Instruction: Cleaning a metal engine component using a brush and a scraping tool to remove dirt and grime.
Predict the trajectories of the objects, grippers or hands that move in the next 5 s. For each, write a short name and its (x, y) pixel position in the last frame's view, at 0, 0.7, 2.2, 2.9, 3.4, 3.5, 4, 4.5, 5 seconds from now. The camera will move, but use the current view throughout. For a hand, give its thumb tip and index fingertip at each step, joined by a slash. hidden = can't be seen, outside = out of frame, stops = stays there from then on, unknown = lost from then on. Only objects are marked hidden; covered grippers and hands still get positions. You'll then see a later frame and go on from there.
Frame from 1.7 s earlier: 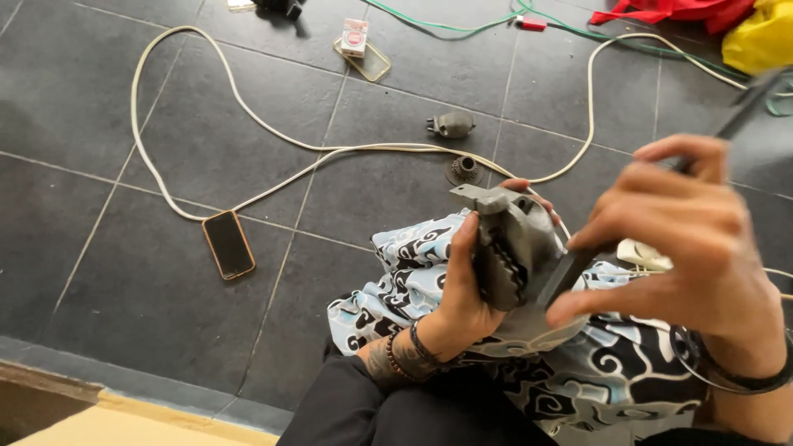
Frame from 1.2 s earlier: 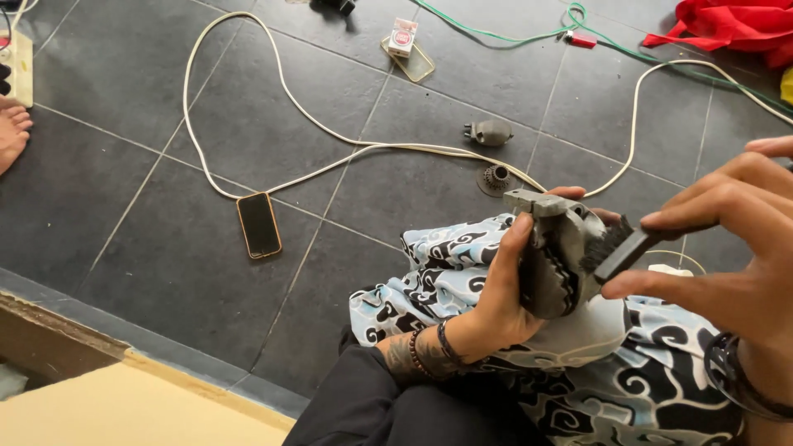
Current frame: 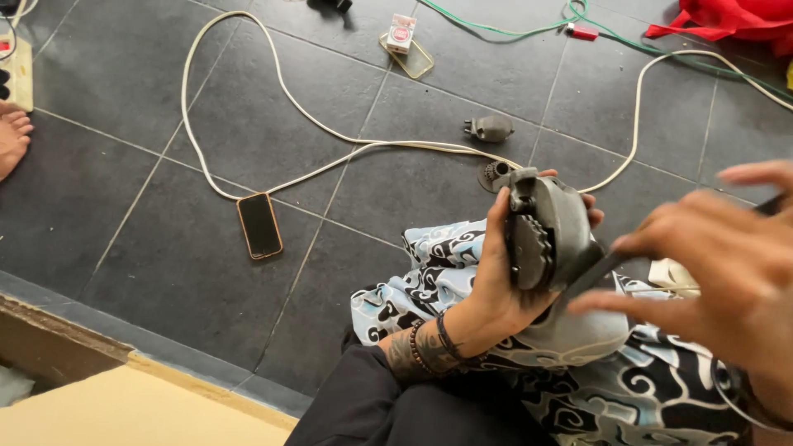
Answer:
gray metal engine component with toothed disc: (544, 232) (537, 234) (542, 247) (554, 265) (556, 259) (553, 255) (561, 255) (560, 252) (560, 244)
black long-handled brush: (657, 242) (684, 241) (678, 220) (714, 220) (696, 233) (697, 239) (704, 212) (708, 218) (707, 236)
left hand: (509, 188)/(552, 179) (498, 190)/(548, 183) (507, 206)/(553, 169) (529, 246)/(572, 194) (509, 249)/(552, 213) (501, 245)/(545, 209) (535, 238)/(555, 215) (536, 236)/(548, 197) (539, 229)/(547, 187)
right hand: (574, 314)/(627, 257) (542, 347)/(588, 287) (579, 308)/(619, 253) (605, 349)/(662, 269) (569, 261)/(679, 237) (567, 276)/(677, 256) (585, 267)/(662, 215) (586, 286)/(666, 231) (596, 335)/(649, 261)

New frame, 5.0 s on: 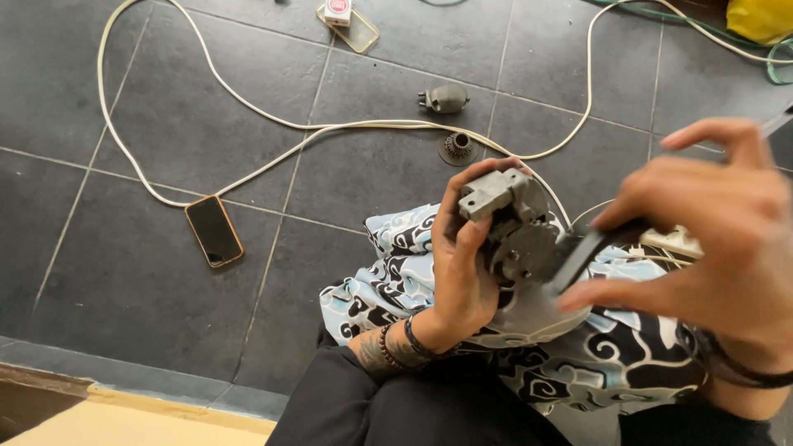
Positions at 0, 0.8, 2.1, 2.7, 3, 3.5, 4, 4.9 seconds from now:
gray metal engine component with toothed disc: (513, 228) (504, 220) (500, 223) (497, 222) (457, 217) (416, 206) (428, 212) (424, 205)
black long-handled brush: (657, 204) (628, 190) (646, 188) (649, 180) (657, 164) (555, 172) (616, 152) (597, 176)
left hand: (488, 216)/(496, 167) (483, 209)/(485, 166) (476, 217)/(477, 173) (470, 221)/(471, 173) (430, 211)/(433, 168) (403, 215)/(405, 166) (418, 213)/(408, 157) (413, 230)/(409, 169)
right hand: (557, 316)/(603, 235) (526, 265)/(598, 196) (521, 292)/(588, 227) (516, 262)/(591, 203) (520, 262)/(585, 191) (458, 335)/(500, 252) (470, 286)/(538, 175) (474, 320)/(530, 219)

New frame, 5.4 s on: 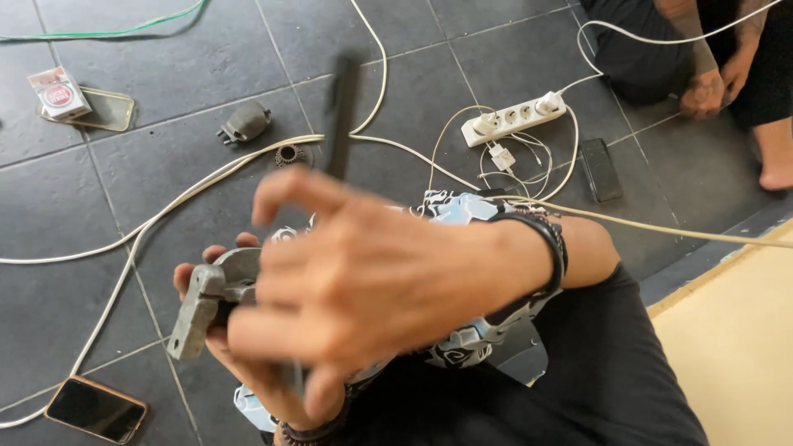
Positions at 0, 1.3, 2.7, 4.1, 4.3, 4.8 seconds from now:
gray metal engine component with toothed disc: (221, 295) (224, 298) (220, 290) (238, 291) (238, 320) (248, 308)
black long-handled brush: (328, 198) (313, 220) (307, 217) (334, 200) (351, 212) (343, 211)
left hand: (207, 331)/(185, 266) (226, 336)/(201, 261) (243, 327)/(200, 283) (197, 327)/(212, 243) (180, 374)/(183, 271) (227, 341)/(207, 284)
right hand: (255, 408)/(263, 323) (269, 421)/(251, 341) (297, 408)/(280, 329) (320, 386)/(298, 274) (325, 419)/(301, 297) (319, 408)/(304, 292)

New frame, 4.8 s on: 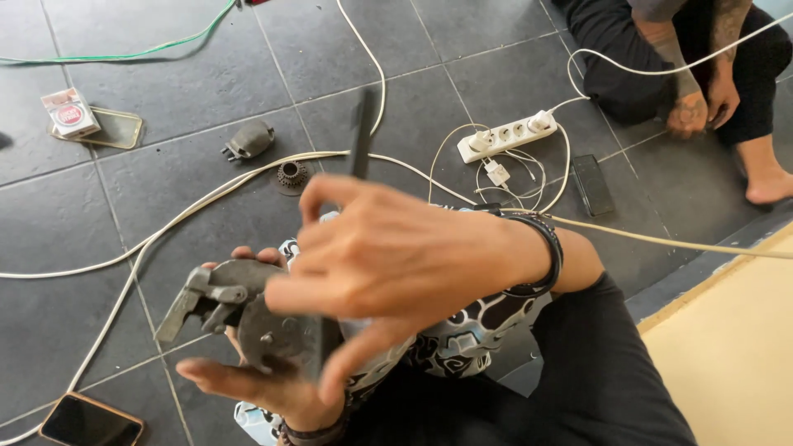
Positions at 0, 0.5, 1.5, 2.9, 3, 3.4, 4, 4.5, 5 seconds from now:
gray metal engine component with toothed disc: (254, 312) (251, 299) (242, 320) (255, 291) (249, 282) (264, 315) (303, 334) (307, 261) (311, 262)
black long-handled brush: (347, 217) (344, 184) (357, 238) (318, 232) (314, 214) (424, 135) (447, 320) (462, 280) (412, 316)
left hand: (233, 345)/(215, 288) (202, 344)/(238, 252) (183, 373)/(212, 283) (254, 319)/(218, 319) (184, 336)/(245, 266) (184, 325)/(217, 263) (247, 284)/(257, 230) (245, 274)/(303, 200) (229, 243)/(254, 174)
right hand: (324, 403)/(309, 293) (288, 338)/(297, 251) (321, 407)/(313, 310) (308, 267)/(308, 260) (315, 246)/(299, 246) (397, 199)/(337, 91) (445, 346)/(455, 310) (482, 300)/(468, 282) (429, 345)/(427, 298)

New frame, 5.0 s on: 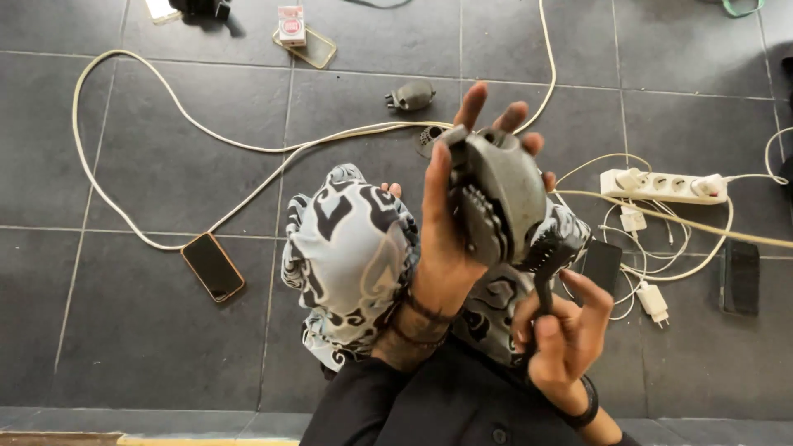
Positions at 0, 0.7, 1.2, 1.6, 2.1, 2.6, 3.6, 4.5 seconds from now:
gray metal engine component with toothed disc: (493, 198) (447, 198) (454, 200) (463, 205) (473, 218) stops
black long-handled brush: (545, 291) (496, 291) (500, 290) (516, 289) (553, 274) (568, 248) (553, 261) (529, 291)
left hand: (441, 153)/(483, 106) (423, 172)/(427, 148) (433, 180)/(427, 156) (409, 174)/(458, 137) (451, 205)/(513, 166) (453, 201)/(508, 149) (459, 207)/(520, 151) (453, 201)/(516, 145)
right hand: (554, 323)/(565, 283) (494, 305)/(501, 280) (492, 307)/(504, 287) (515, 301)/(519, 285) (556, 291)/(563, 270) (568, 264)/(565, 242) (554, 278)/(559, 252) (536, 298)/(539, 276)

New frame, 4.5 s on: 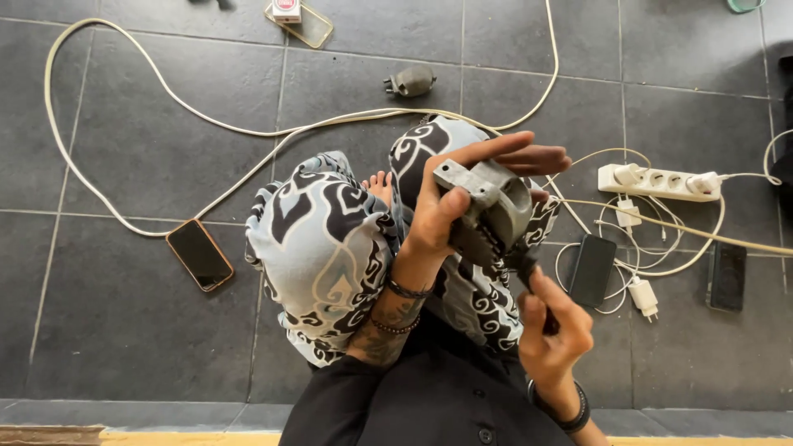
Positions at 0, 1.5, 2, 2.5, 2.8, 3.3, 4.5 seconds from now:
gray metal engine component with toothed disc: (488, 211) (465, 206) (507, 219) (511, 213) (511, 209) (511, 206) (506, 218)
black long-handled brush: (533, 287) (532, 271) (532, 280) (528, 270) (522, 262) (564, 249) (563, 270)
left hand: (466, 195)/(533, 135) (409, 169)/(508, 126) (477, 243)/(519, 192) (519, 257)/(517, 178) (526, 251)/(518, 169) (536, 240)/(532, 160) (530, 244)/(542, 169)
right hand: (539, 294)/(543, 272) (539, 286)/(542, 260) (537, 296)/(528, 271) (524, 280)/(510, 260) (522, 273)/(512, 255) (554, 264)/(557, 243) (583, 276)/(577, 251)

